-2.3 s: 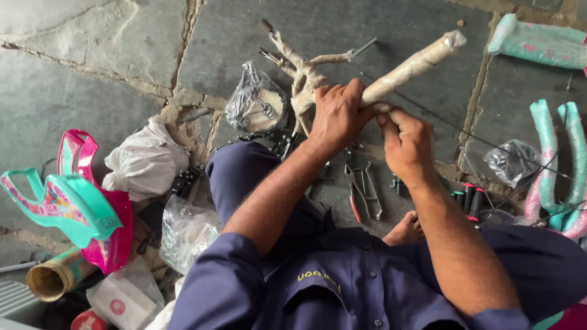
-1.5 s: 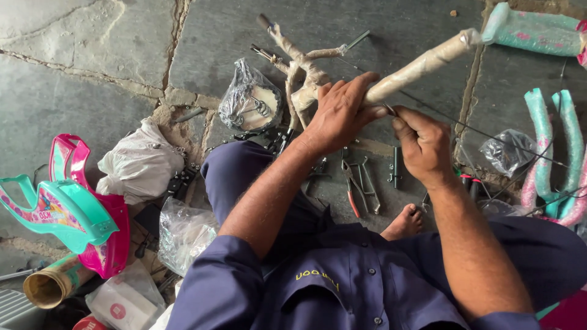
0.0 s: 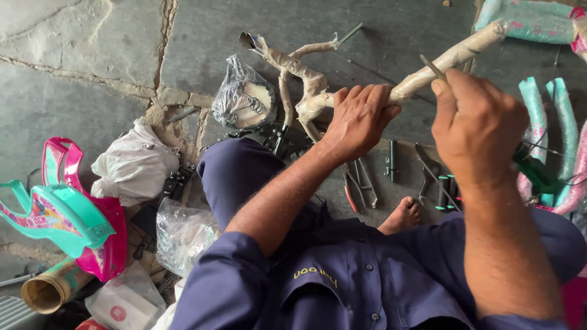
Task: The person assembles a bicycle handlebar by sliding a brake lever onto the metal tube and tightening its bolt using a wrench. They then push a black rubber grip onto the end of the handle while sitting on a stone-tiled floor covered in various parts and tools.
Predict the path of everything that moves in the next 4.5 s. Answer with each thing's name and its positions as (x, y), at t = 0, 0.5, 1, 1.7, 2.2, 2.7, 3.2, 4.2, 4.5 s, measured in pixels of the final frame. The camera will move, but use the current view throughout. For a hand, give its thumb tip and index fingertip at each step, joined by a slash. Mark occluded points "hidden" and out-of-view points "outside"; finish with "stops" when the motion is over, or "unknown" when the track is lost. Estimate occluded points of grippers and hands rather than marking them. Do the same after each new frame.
paper-wrapped chrome handlebar: (341, 99) (341, 110) (340, 130) (347, 138) (328, 128) (341, 137) (345, 140) (341, 143) (336, 148)
green-handled blade tool: (509, 147) (478, 174) (481, 177) (490, 177) (369, 197) (356, 210) stops
left hand: (397, 108)/(389, 98) (395, 110)/(375, 106) (409, 112)/(379, 113) (413, 110)/(395, 119) (402, 128)/(380, 118) (414, 161)/(400, 153) (400, 160)/(396, 155) (415, 183)/(409, 157) (417, 180)/(406, 157)
right hand: (440, 83)/(446, 91) (410, 123)/(416, 118) (417, 122)/(423, 120) (416, 119)/(424, 122) (358, 170)/(360, 166) (440, 150)/(440, 140) (443, 153)/(446, 155) (427, 175)/(422, 152) (420, 166)/(415, 151)

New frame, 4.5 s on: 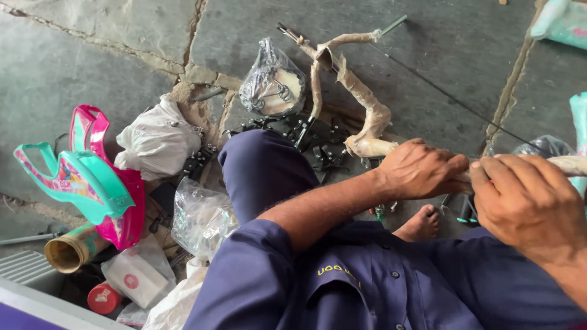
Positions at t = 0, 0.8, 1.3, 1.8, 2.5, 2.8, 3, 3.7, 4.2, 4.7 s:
paper-wrapped chrome handlebar: (381, 145) (387, 158) (381, 143) (429, 137) (422, 164) (423, 164) (423, 181) (423, 172) (439, 160) (435, 161)
left hand: (466, 193)/(457, 165) (459, 201)/(444, 181) (455, 184)/(442, 162) (464, 113)/(451, 119) outside/(454, 27) outside/(434, 3) outside outside (428, 111)/(438, 98) (395, 51)/(384, 60)
right hand: (480, 182)/(477, 164) (490, 164)/(499, 154) (483, 172)/(504, 165) (402, 187)/(433, 157) (382, 172)/(387, 155) (387, 172)/(394, 166) (386, 188)/(386, 182) (385, 178)/(389, 173) (407, 154)/(417, 155) (411, 149)/(421, 144)

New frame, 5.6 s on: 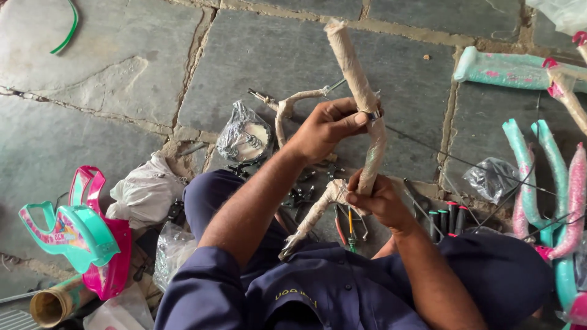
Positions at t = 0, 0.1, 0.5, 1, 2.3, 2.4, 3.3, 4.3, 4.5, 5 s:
paper-wrapped chrome handlebar: (367, 182) (366, 183) (362, 182) (361, 188) (350, 192) (351, 192) (330, 203) (391, 157) (365, 178) (395, 150)
left hand: (363, 116)/(376, 108) (359, 118)/(373, 110) (357, 121)/(361, 117) (359, 124)/(368, 121) (342, 128)/(340, 122) (332, 123)/(328, 118) (273, 91)/(292, 114) (276, 44)/(289, 79) (254, 46)/(275, 82) (263, 42)/(281, 69)
right hand: (348, 196)/(352, 189) (347, 197)/(351, 191) (339, 196)/(347, 192) (339, 202)/(347, 199) (331, 213)/(338, 209) (332, 213)/(339, 210) (314, 224)/(322, 222) (373, 147)/(378, 146) (349, 198)/(355, 192) (374, 140)/(381, 140)

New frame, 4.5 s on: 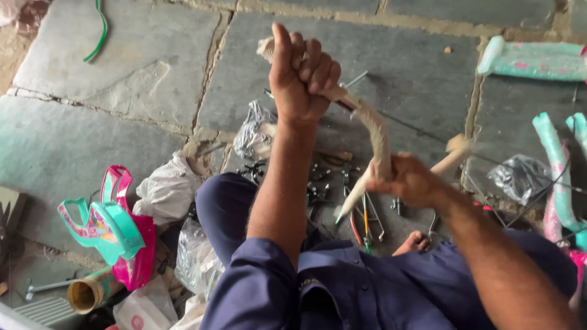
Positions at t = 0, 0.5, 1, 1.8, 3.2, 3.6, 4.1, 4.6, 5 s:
paper-wrapped chrome handlebar: (383, 165) (417, 138) (377, 163) (491, 143) (390, 121) (409, 125) (383, 152) (389, 148) (395, 143)
left hand: (273, 29)/(294, 65) (284, 27)/(301, 55) (268, 18)/(289, 48) (245, 90)/(244, 74) (350, 214)/(320, 175) (346, 156)/(338, 149) (332, 154)/(323, 146) (332, 151)/(324, 144) (340, 149)/(327, 146)
right hand: (368, 186)/(374, 181) (396, 128)/(403, 128) (361, 169)/(370, 164) (481, 145)/(487, 147) (417, 111)/(409, 110) (472, 145)/(493, 131) (465, 186)/(489, 191) (476, 185)/(495, 188) (483, 186)/(511, 191)

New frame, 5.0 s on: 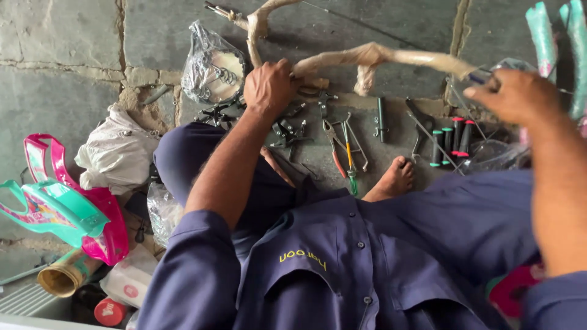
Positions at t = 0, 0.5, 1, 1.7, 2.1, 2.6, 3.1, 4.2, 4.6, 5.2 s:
paper-wrapped chrome handlebar: (371, 55) (403, 84) (400, 103) (400, 89) (414, 56) (406, 56) (399, 38) (271, 79) (267, 59) (295, 70)
green-handled blade tool: (351, 167) (351, 167) (351, 167) (351, 167) (351, 167) (351, 167) (351, 167) (351, 167) (350, 155) hidden
left hand: (303, 77)/(285, 74) (338, 118)/(330, 108) (340, 133)/(322, 126) (338, 118)/(318, 111) (338, 43)/(329, 38) (324, 48)/(320, 44) (386, 97)/(378, 57) (270, 60)/(293, 66) (260, 40)/(297, 55) (304, 59)/(323, 63)
right hand: (469, 95)/(498, 95) (474, 146)/(487, 144) (451, 150)/(465, 152) (446, 161)/(465, 168) (496, 101)/(523, 110) (488, 92)/(511, 100) (482, 99)/(510, 110) (354, 154)/(362, 147) (353, 136)/(354, 123) (354, 87)/(355, 77)

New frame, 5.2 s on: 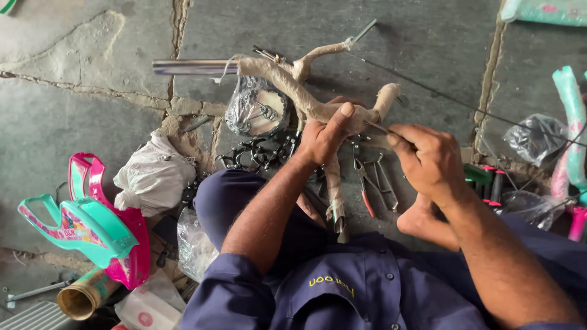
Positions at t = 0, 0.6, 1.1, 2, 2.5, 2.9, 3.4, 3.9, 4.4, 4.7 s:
paper-wrapped chrome handlebar: (338, 116) (346, 125) (339, 121) (349, 138) (358, 139) (358, 135) (356, 138) (361, 142) (361, 143) (352, 138)
green-handled blade tool: (437, 158) (449, 155) (452, 154) (475, 159) (464, 160) (489, 154) (497, 146) (491, 133) (484, 144) (462, 162)
left hand: (349, 108)/(362, 111) (368, 135)/(378, 124) (350, 121)/(363, 119) (383, 158)/(371, 127) (369, 140)/(377, 136) (366, 137)/(379, 138) (384, 150)/(378, 145) (390, 159)/(382, 148) (390, 155)/(377, 146) (375, 140)/(366, 145)
right hand: (391, 135)/(391, 127) (371, 140)/(383, 143) (392, 128)/(392, 136) (376, 142)/(387, 154) (363, 171)/(383, 171) (399, 150)/(404, 147) (378, 163)/(397, 152) (387, 152)/(397, 153) (377, 155)/(388, 156) (364, 166)/(379, 167)

